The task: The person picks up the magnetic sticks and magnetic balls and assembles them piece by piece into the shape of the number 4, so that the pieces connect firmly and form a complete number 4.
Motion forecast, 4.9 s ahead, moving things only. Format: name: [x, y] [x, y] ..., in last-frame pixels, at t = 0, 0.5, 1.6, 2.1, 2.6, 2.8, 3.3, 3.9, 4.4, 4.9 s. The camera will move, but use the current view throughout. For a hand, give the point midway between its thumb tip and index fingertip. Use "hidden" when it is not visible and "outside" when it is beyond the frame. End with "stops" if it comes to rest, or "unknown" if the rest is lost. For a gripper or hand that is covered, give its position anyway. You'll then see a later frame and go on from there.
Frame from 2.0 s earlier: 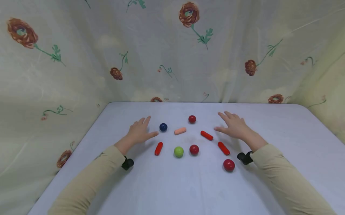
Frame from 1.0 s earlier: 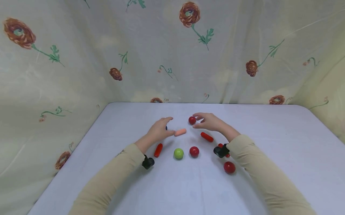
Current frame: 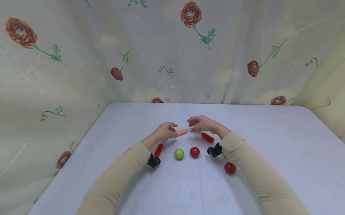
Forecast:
dark blue magnetic ball: [163, 127] [163, 127] [163, 127] [163, 127] [163, 127] [163, 127] [164, 128] [171, 132] [173, 135] [174, 137]
left hand: [182, 130] [182, 131] [184, 133] [184, 134] [185, 135] [184, 132] [170, 126] [177, 130] [178, 132] [179, 134]
right hand: [191, 125] [189, 127] [191, 131] [191, 134] stops

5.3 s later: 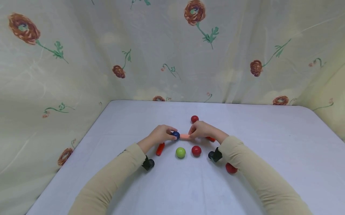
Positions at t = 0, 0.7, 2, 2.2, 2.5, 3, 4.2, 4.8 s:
pink magnetic stick: [186, 137] [186, 137] [186, 137] [186, 137] [186, 137] [186, 137] [181, 136] [178, 135]
dark blue magnetic ball: [176, 136] [176, 137] [175, 136] [175, 136] [175, 136] [175, 137] [175, 144] [175, 144]
red magnetic ball: [196, 150] [196, 150] [198, 137] [197, 137] [197, 137] [197, 138] [185, 129] [180, 128]
left hand: [180, 133] [180, 134] [180, 134] [180, 134] [180, 134] [180, 134] [180, 143] [179, 142]
right hand: [191, 135] [195, 134] [199, 134] [198, 134] [198, 134] [198, 134] [207, 132] [208, 134]

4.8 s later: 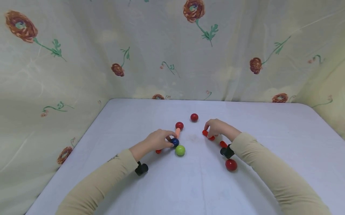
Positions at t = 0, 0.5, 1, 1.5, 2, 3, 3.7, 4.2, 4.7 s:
red magnetic stick: [209, 135] [202, 136] [192, 139] [187, 139] [185, 142] stops
right hand: [208, 132] [201, 133] [194, 136] [191, 136] [191, 138] [192, 141] [191, 140] [183, 147] [182, 152]

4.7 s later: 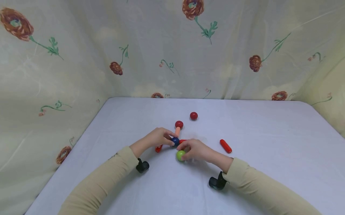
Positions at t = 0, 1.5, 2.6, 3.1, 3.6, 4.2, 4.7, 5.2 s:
green magnetic ball: [181, 155] [198, 142] [199, 144] stops
red magnetic stick: [226, 146] [226, 146] [226, 146] [226, 146] [226, 146] [226, 146] [221, 137] [210, 131]
right hand: [182, 151] [199, 138] [200, 141] [205, 133] [224, 132] [222, 143] [219, 132] [210, 127]

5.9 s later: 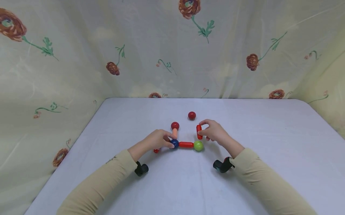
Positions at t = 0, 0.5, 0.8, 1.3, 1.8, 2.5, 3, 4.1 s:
red magnetic ball: [229, 162] [229, 162] [229, 162] [229, 162] [229, 162] [229, 162] [229, 162] [222, 149]
left hand: [179, 141] [179, 141] [179, 141] [180, 140] [197, 141] stops
right hand: [201, 127] [200, 129] [201, 132] [200, 134] [201, 135] [203, 134] [220, 147] [221, 146]

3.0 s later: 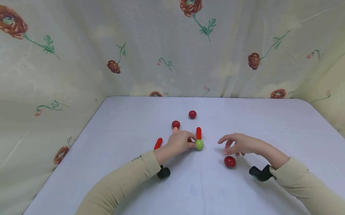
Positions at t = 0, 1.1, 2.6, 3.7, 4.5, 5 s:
red magnetic ball: [230, 162] [222, 148] [199, 124] stops
left hand: [199, 141] [198, 141] [198, 142] [185, 129] [165, 140] [166, 139]
right hand: [220, 147] [221, 145] [202, 121] [202, 133] [200, 140] [200, 140]

